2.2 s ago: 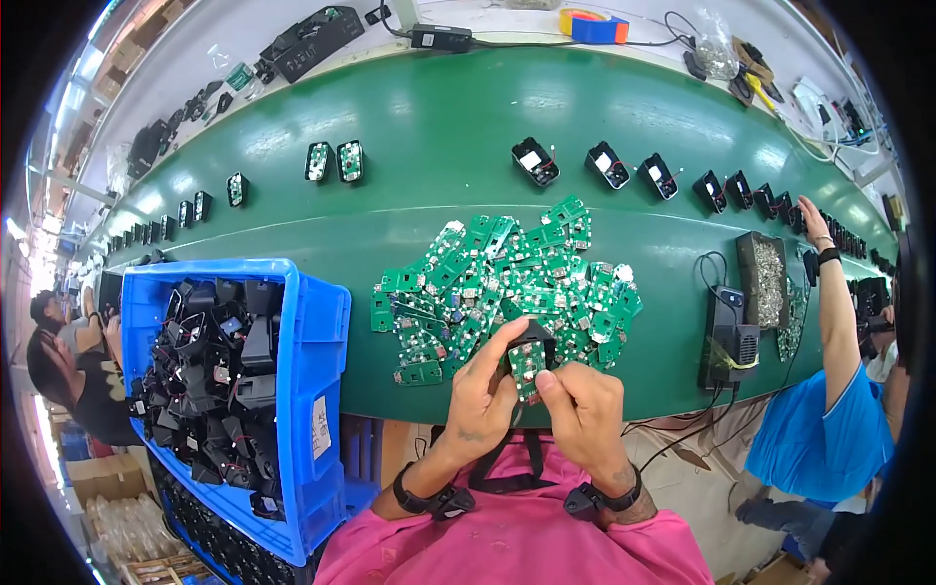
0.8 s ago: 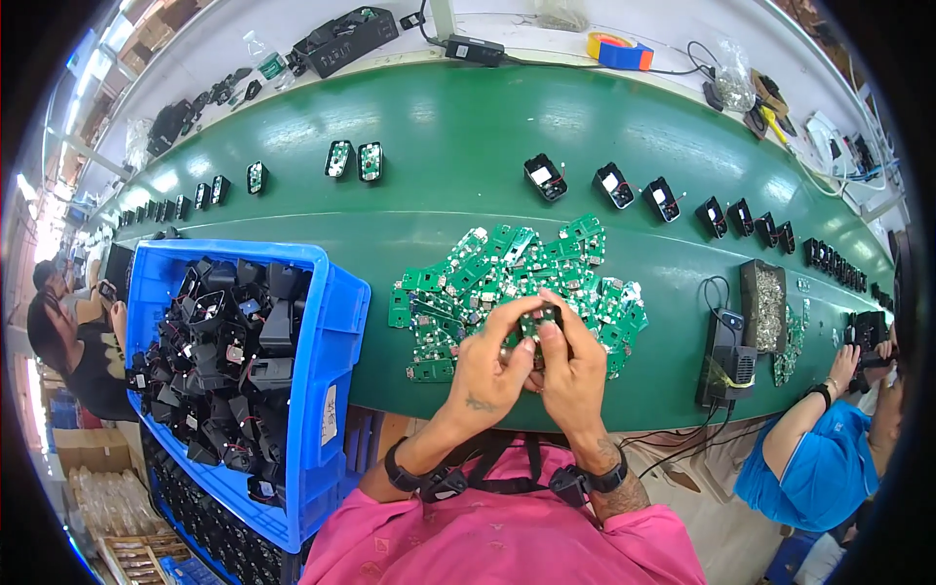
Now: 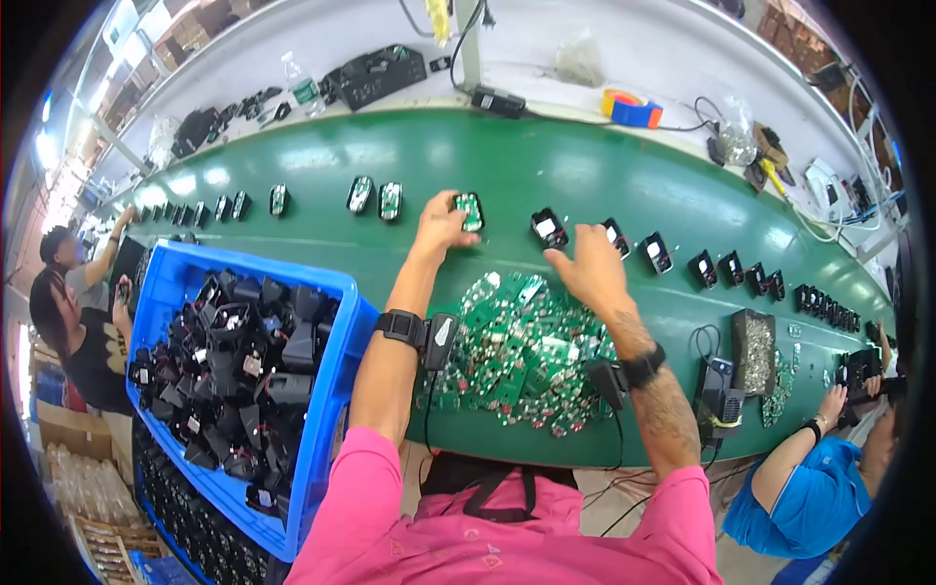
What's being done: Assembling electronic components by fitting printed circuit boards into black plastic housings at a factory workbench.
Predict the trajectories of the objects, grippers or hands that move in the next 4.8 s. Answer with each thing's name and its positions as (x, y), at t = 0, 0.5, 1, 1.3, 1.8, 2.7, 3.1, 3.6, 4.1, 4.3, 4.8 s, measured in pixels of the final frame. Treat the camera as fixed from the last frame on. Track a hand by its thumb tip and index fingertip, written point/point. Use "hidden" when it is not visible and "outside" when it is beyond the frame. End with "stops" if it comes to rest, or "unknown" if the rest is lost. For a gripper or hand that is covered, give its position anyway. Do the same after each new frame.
black plastic housing with circuit board: (468, 212) (445, 209) stops
black plastic housing: (550, 230) (522, 263) (483, 376) (503, 395) (542, 379) (553, 357) (548, 367) (542, 364) (551, 380) (555, 381) (546, 373)
green circuit board: hidden hidden (591, 281) (585, 278) (612, 290) (549, 376) (548, 382) (553, 383) (555, 398) (557, 399) (553, 393)
left hand: (468, 214)/(465, 194) (545, 312)/(517, 230) (506, 411)/(492, 360) (501, 394)/(522, 380) (521, 353)/(563, 371) (544, 383)/(561, 339) (547, 400)/(558, 348) (543, 400)/(545, 343) (541, 421)/(564, 364) (542, 424)/(567, 365) (542, 414)/(556, 360)
right hand: (553, 258)/(580, 242) (525, 290)/(533, 284) (591, 286)/(605, 290) (591, 274)/(602, 273) (625, 300)/(628, 295) (588, 387)/(583, 376) (579, 386)/(568, 375) (572, 394)/(573, 392) (567, 418)/(571, 415) (569, 422)/(571, 418) (561, 409)/(564, 407)

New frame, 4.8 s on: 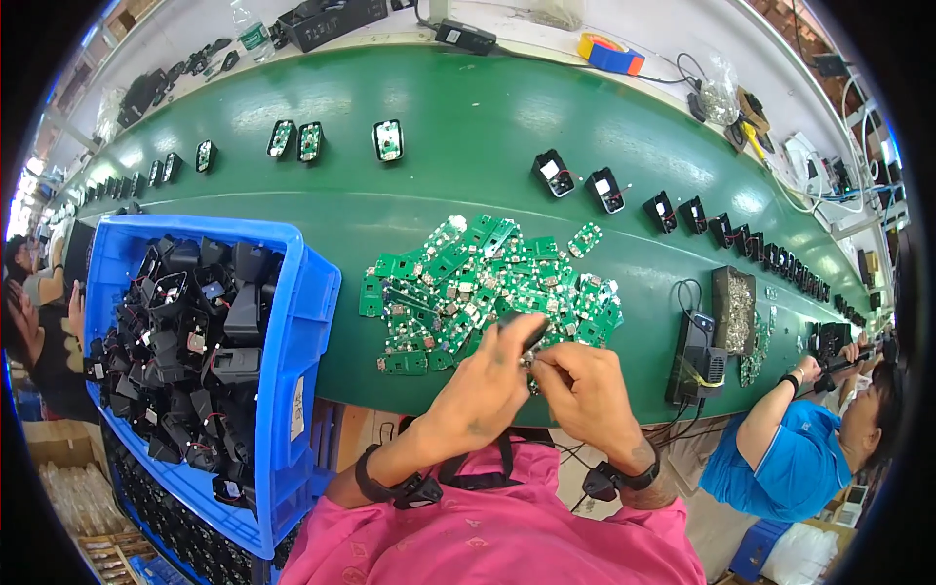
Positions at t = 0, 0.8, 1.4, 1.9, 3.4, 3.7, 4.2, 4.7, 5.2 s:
black plastic housing: (524, 333) (579, 354) (577, 349) (543, 340) (446, 128) stops
black plastic housing: (553, 173) (553, 173) (553, 173) (553, 173) (523, 170) (528, 174) (532, 319) (554, 336) (569, 314)
green circuit board: (532, 355) (571, 369) (571, 361) (541, 346) (446, 128) stops
green circuit board: (585, 240) (585, 240) (585, 240) (585, 240) (581, 240) (578, 246) (604, 250) (592, 310) (556, 340)
left hand: (517, 375)/(530, 315) (514, 384)/(513, 331) (503, 351)/(503, 308) (507, 358)/(515, 310) (527, 197)/(498, 139) (539, 198)/(507, 154) (521, 306)/(522, 299) (546, 348)/(536, 315) (565, 371)/(561, 281)
right hand: (538, 370)/(542, 368) (524, 362)/(520, 370) (520, 374)/(524, 381) (536, 356)/(545, 372) (586, 248)/(600, 225) (583, 250)/(596, 235) (611, 265)/(619, 250) (601, 324)/(616, 301) (582, 334)/(588, 313)

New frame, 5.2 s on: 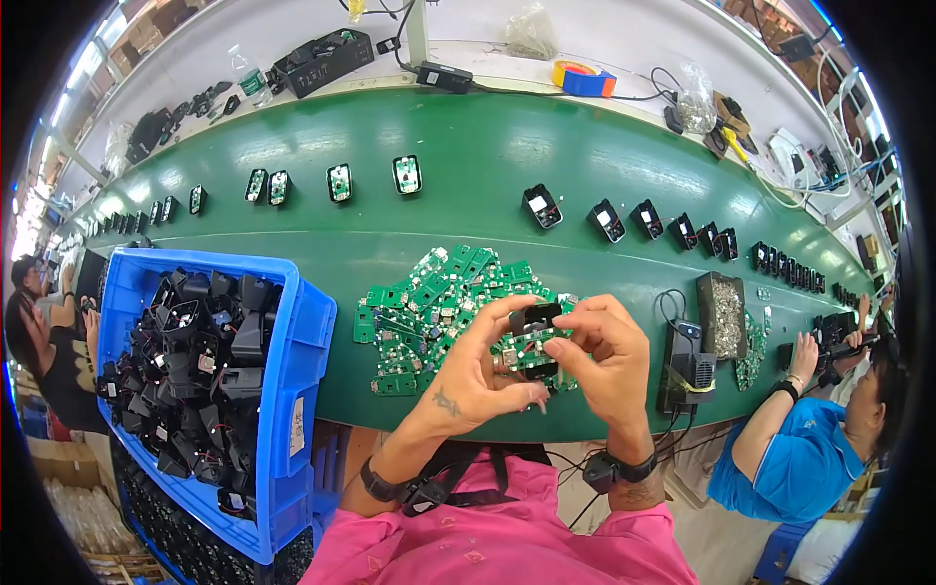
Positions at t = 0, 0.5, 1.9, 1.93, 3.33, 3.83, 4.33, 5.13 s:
black plastic housing: (537, 326) (541, 334) (539, 346) (539, 347) (531, 346) (519, 352) (524, 375) (513, 360)
green circuit board: (526, 351) (538, 349) (534, 358) (534, 358) (539, 367) (527, 375) (519, 385) (514, 373)
left hand: (539, 380)/(531, 297) (533, 378)/(532, 304) (527, 376)/(535, 322) (526, 379)/(536, 325) (514, 390)/(548, 328) (518, 398)/(510, 329) (517, 401)/(522, 347) (501, 386)/(504, 331)
right hand: (554, 346)/(559, 326) (552, 354)/(563, 317) (535, 368)/(534, 358) (535, 369)/(534, 359) (555, 384)/(557, 380) (549, 354)/(559, 351) (541, 386)/(546, 388) (527, 373)/(533, 383)

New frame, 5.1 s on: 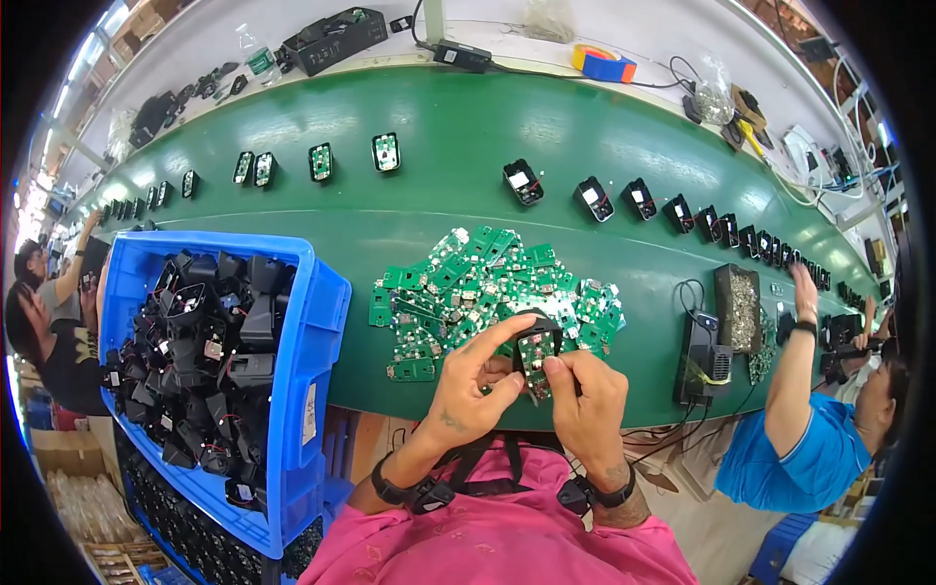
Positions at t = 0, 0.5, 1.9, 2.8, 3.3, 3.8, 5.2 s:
black plastic housing: (537, 348) (533, 343) (501, 276) (398, 165) stops
black plastic housing: (522, 181) (522, 181) (522, 181) (451, 277) (398, 340) (426, 349) (433, 341)
green circuit board: (537, 361) (532, 347) (501, 274) (399, 164) stops
green circuit board: hidden hidden hidden hidden (498, 242) (506, 241) (510, 300)
left hand: (523, 375)/(527, 317) (522, 364)/(521, 314) (496, 282)/(501, 257) (496, 318)/(453, 242) (457, 364)/(428, 312) (484, 365)/(463, 318) (443, 318)/(487, 322)
right hand: (550, 361)/(556, 372) (548, 355)/(558, 359) (516, 281)/(515, 260) (480, 287)/(500, 298) (514, 238)/(533, 236) (505, 244)/(511, 221) (530, 320)/(529, 301)

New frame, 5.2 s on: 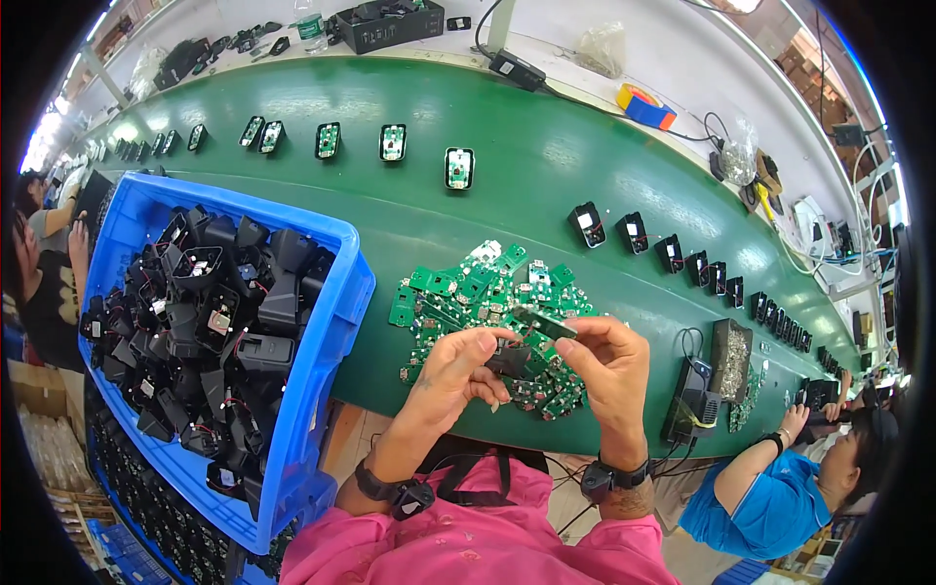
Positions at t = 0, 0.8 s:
green circuit board: (544, 323) (525, 364)
left hand: (482, 331)/(513, 339) (510, 373)/(516, 317)
right hand: (562, 346)/(563, 328) (531, 376)/(526, 359)

